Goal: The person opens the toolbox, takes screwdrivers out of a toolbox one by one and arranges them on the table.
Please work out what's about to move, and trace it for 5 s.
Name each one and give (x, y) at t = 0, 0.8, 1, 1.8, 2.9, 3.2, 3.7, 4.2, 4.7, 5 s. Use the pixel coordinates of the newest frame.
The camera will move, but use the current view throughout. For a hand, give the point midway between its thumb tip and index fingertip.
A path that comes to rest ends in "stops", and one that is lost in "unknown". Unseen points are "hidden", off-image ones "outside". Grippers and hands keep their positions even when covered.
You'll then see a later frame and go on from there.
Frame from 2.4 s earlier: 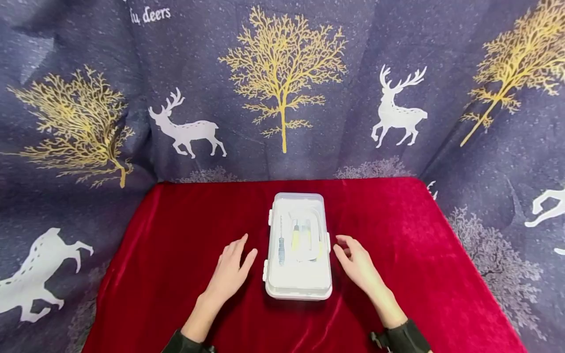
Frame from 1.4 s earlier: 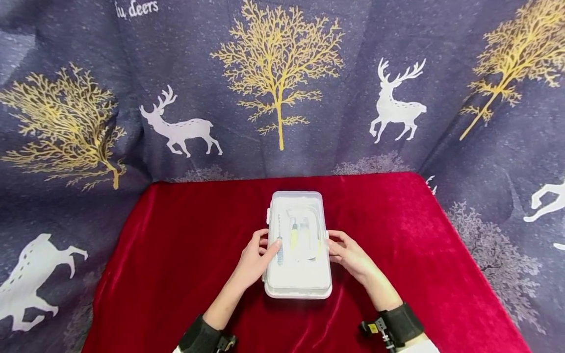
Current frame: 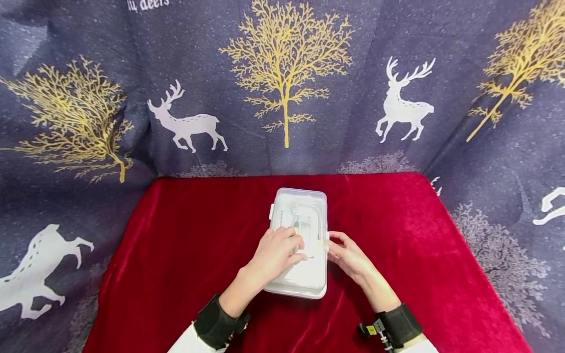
white plastic toolbox with clear lid: (298, 243) (298, 243) (299, 243) (298, 243) (298, 242) (298, 242) (299, 242) (293, 243) (290, 242) (283, 242)
left hand: (303, 256) (303, 255) (309, 259) (320, 273) (307, 254) (292, 236) (276, 233) (244, 232) (232, 240) (220, 245)

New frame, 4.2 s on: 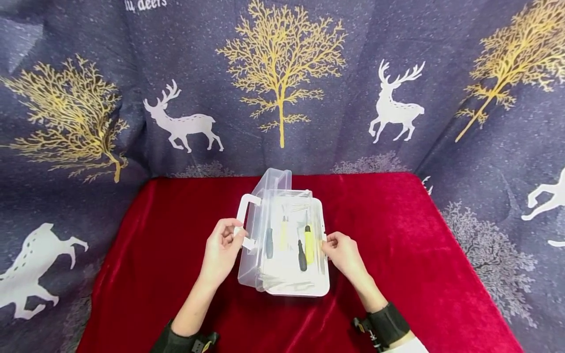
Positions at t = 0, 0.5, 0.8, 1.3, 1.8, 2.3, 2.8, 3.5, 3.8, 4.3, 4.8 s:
white plastic toolbox with clear lid: (289, 240) (285, 240) (278, 240) (272, 241) stops
black-handled screwdriver: (269, 236) (269, 236) (269, 236) (269, 236) (269, 236) (269, 236) (269, 236) (269, 236) (269, 236) (202, 250) (208, 246)
left hand: (241, 230) (228, 239) (217, 243) (210, 241) (211, 245) (212, 253) (211, 254) (204, 247) (206, 248) stops
right hand: (325, 244) (330, 242) (330, 242) (330, 243) (329, 244) (330, 243) (329, 244) (274, 215) (223, 229) (213, 245) (214, 248)

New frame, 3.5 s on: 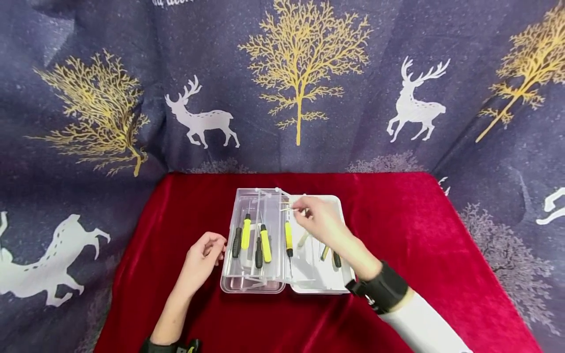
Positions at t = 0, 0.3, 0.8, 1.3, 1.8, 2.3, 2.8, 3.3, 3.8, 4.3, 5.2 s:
black-handled screwdriver: (237, 236) (237, 236) (235, 243) (238, 242) (241, 234) (264, 225) (312, 221) (354, 226) (366, 242) stops
right hand: (294, 212) (243, 225) (232, 241) (233, 244) (231, 240) (257, 231) (309, 225) (353, 230) (365, 247) stops

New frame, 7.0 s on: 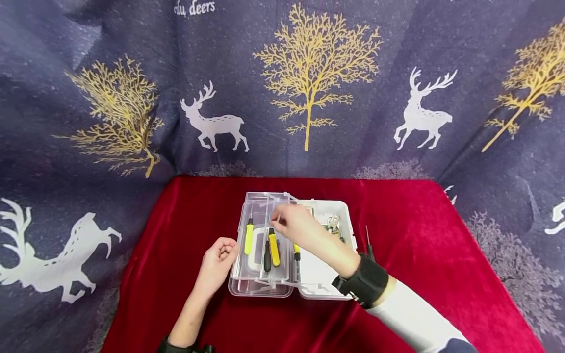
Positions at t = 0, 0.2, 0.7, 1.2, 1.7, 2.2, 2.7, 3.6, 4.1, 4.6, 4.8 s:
yellow-handled screwdriver: (249, 232) (249, 232) (249, 234) (249, 234) (253, 232) (266, 232) (290, 222) (357, 222) (381, 241) (379, 249) (379, 250)
right hand: (273, 224) (255, 231) (243, 237) (245, 240) (245, 239) (258, 236) (285, 226) (355, 223) (379, 242) (379, 252) (379, 253)

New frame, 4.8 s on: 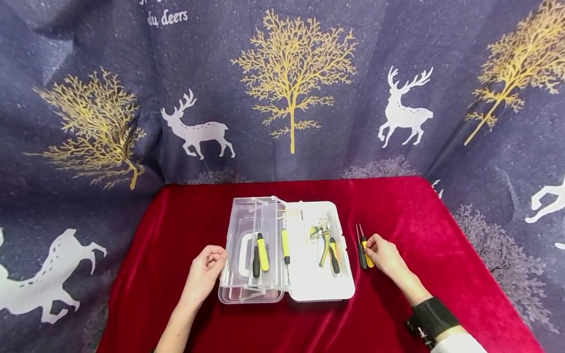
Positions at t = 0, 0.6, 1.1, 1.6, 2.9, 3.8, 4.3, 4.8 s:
yellow-handled screwdriver: (261, 246) (261, 246) (261, 246) (261, 246) (261, 246) (257, 248) (260, 247) (277, 241)
right hand: (368, 251) (367, 251) (367, 252) (361, 245) (258, 246) (254, 248) (254, 246) (271, 241)

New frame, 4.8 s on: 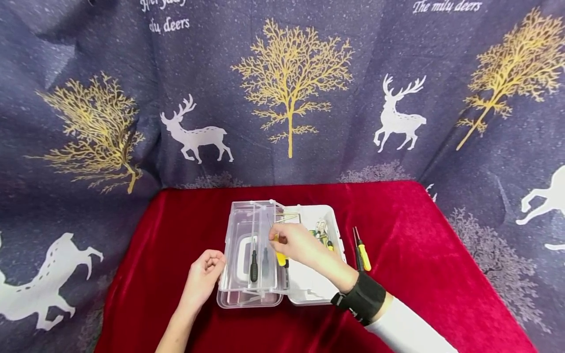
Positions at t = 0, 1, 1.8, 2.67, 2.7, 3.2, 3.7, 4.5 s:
yellow-handled screwdriver: (278, 242) (343, 240) (367, 249) stops
right hand: (271, 244) (341, 238) (369, 246) (370, 249) (370, 249) (369, 250) (359, 238) (268, 245)

